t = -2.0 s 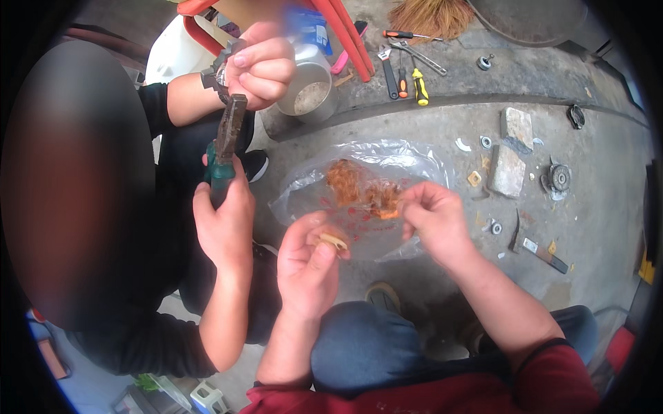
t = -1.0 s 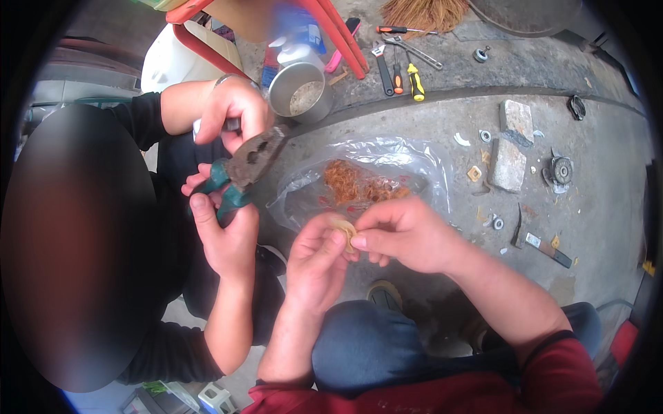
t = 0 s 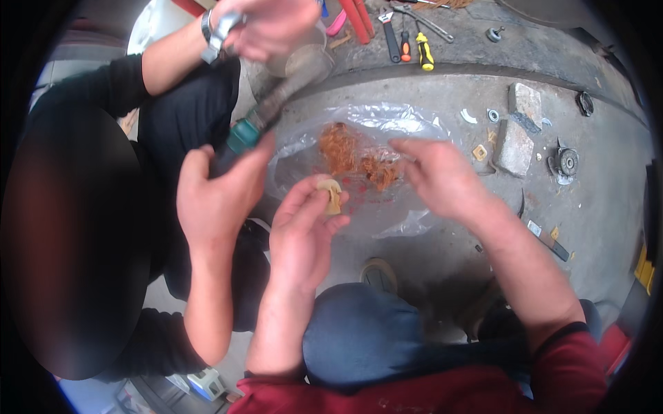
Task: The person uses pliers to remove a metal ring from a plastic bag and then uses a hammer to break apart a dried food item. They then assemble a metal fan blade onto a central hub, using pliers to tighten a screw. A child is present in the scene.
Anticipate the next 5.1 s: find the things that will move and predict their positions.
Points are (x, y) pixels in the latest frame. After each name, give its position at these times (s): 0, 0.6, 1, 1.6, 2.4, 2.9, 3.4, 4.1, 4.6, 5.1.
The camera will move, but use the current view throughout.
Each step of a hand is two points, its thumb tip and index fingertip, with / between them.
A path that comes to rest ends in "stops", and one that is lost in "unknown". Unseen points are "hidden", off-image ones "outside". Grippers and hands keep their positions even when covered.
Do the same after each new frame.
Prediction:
small yellowish plastic bobbin piece: (330, 196) (388, 191) (394, 187) (400, 207) (480, 130) stops
left hand: (321, 193)/(328, 178) (366, 212)/(361, 189) (388, 218)/(382, 174) (379, 209)/(379, 202) (368, 155)/(367, 150) (363, 166)/(363, 159) (359, 165)/(356, 160) (348, 161)/(347, 147) (366, 164)/(361, 163) (361, 163)/(357, 161)
right hand: (410, 161)/(398, 150) (395, 197)/(387, 184) (407, 192)/(390, 176) (429, 202)/(403, 187) (484, 184)/(484, 172) (479, 204)/(480, 193) (493, 176)/(493, 168) (467, 121)/(461, 116) (486, 210)/(488, 199) (486, 206)/(486, 198)

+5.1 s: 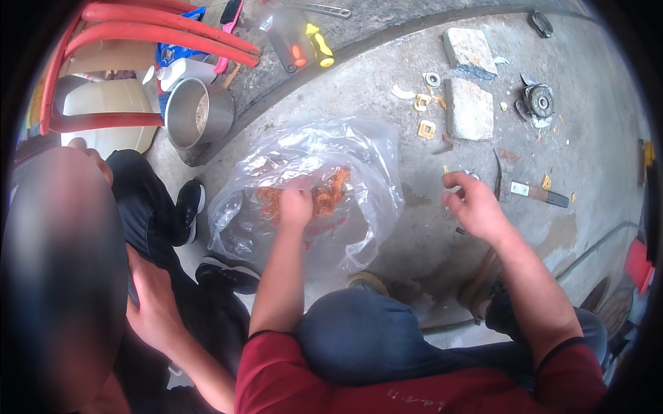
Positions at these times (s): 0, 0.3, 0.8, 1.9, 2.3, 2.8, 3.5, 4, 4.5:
metal motor rotor with shaft: outside outside outside outside outside outside outside outside (442, 86)
left hand: (309, 183)/(305, 182) (291, 203)/(290, 197) (279, 257)/(269, 241) (284, 235)/(268, 217) (330, 366)/(313, 326) (360, 346)/(340, 307) (311, 370)/(295, 351) (330, 397)/(314, 383) (413, 355)/(367, 306)
right hand: (449, 197)/(449, 184) (426, 184)/(422, 168) (293, 255)/(287, 245) (427, 203)/(428, 199) (378, 239)/(374, 234) (443, 143)/(442, 140) (440, 38)/(440, 32) outside (474, 76)/(464, 60)

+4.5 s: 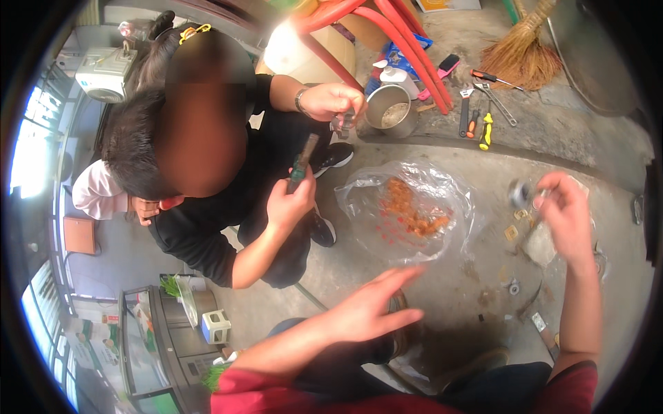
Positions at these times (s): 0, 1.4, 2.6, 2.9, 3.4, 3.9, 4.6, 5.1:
metal motor rotor with shaft: (521, 194) (479, 304) (481, 293) (480, 287) (483, 288) (528, 209) (528, 209) (514, 187)
left hand: (413, 316)/(417, 269) (458, 320)/(469, 276) (464, 308)/(469, 262) (457, 302)/(464, 259) (459, 302)/(465, 257) (445, 338)/(463, 294) (444, 339)/(459, 299) (416, 336)/(421, 300)
right hand: (540, 199)/(540, 189) (502, 305)/(499, 291) (498, 289)/(490, 269) (497, 294)/(491, 269) (493, 297)/(488, 278) (543, 173)/(543, 156) (544, 192)/(545, 183) (508, 191)/(512, 186)

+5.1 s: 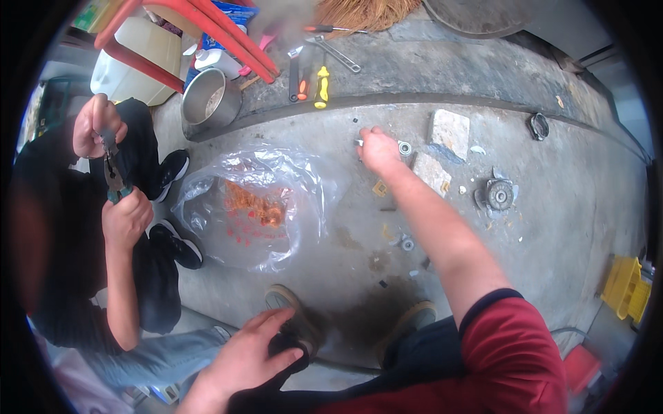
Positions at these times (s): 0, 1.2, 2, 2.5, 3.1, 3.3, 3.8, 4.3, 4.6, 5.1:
metal motor rotor with shaft: (360, 143) (327, 341) (312, 345) (318, 347) (323, 347) (326, 350) (328, 316) (528, 129) (481, 149) (530, 81)
left hand: (302, 355)/(288, 313) (338, 334)/(320, 291) (321, 333)/(305, 288) (329, 335)/(324, 297) (333, 339)/(326, 307) (338, 348)/(329, 314) (320, 321)/(316, 290) (298, 319)/(289, 277) (300, 320)/(295, 280) (300, 321)/(295, 287)
right hand: (362, 148)/(365, 141) (352, 314)/(343, 299) (348, 310)/(336, 298) (353, 326)/(345, 315) (355, 334)/(363, 325) (358, 336)/(370, 330) (347, 310)/(349, 299) (474, 128)/(477, 129) (456, 150)/(456, 150) (466, 123)/(472, 115)

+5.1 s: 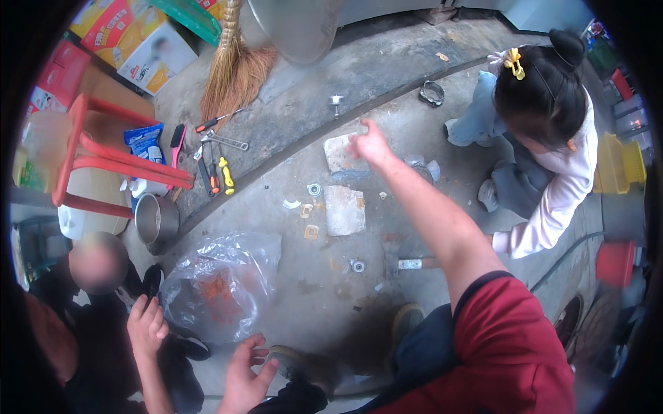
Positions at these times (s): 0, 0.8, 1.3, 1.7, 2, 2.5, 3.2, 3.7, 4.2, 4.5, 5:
metal fan blade with hub: (421, 171) (421, 171) (421, 171) (421, 171) (417, 176) (408, 195) (413, 216) (411, 215) (415, 216) (412, 211) (403, 249)
left hand: (275, 365)/(261, 340) (292, 355)/(287, 330) (291, 365)/(285, 341) (294, 363)/(285, 340) (296, 361)/(287, 340) (298, 370)/(287, 351) (307, 362)/(294, 341) (297, 363)/(288, 341) (301, 364)/(290, 343) (327, 350)/(317, 329) (376, 269)/(353, 254)
right hand: (352, 139)/(357, 127) (431, 265)/(429, 257) (430, 213)/(429, 203) (429, 213)/(437, 190) (405, 193)/(417, 163) (404, 195)/(417, 169) (421, 233)/(425, 212) (419, 216)/(420, 211) (430, 206)/(435, 202) (405, 217)/(423, 205) (406, 258)/(416, 239)

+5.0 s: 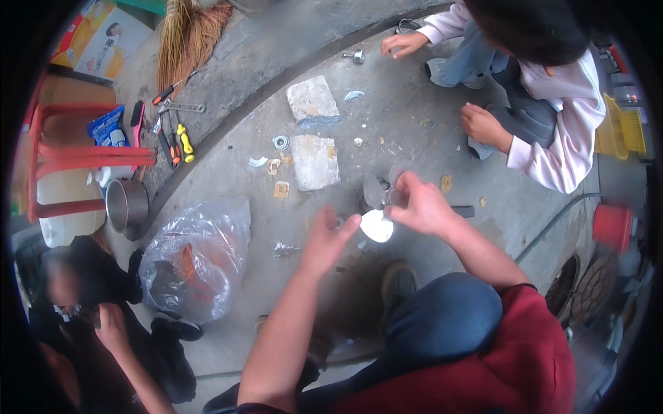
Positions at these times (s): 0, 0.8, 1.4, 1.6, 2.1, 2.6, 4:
metal fan blade with hub: (387, 199) (357, 242) (354, 245) (353, 240) (340, 241) (286, 317) (186, 322)
black-handled adjustable wrench: (164, 144) (164, 144) (164, 144) (164, 144) (164, 144) (164, 144) (157, 174)
left hand: (358, 223)/(332, 208) (329, 256)/(340, 238) (309, 254)/(345, 242) (307, 246)/(345, 239) (299, 249)/(352, 235) (264, 313)/(284, 303) (183, 325)/(190, 292)
right hand: (392, 210)/(403, 188) (392, 245)/(375, 224) (399, 224)/(383, 221) (396, 217)/(382, 220) (389, 215)/(371, 215) (355, 218)/(354, 218) (172, 167)/(179, 173)

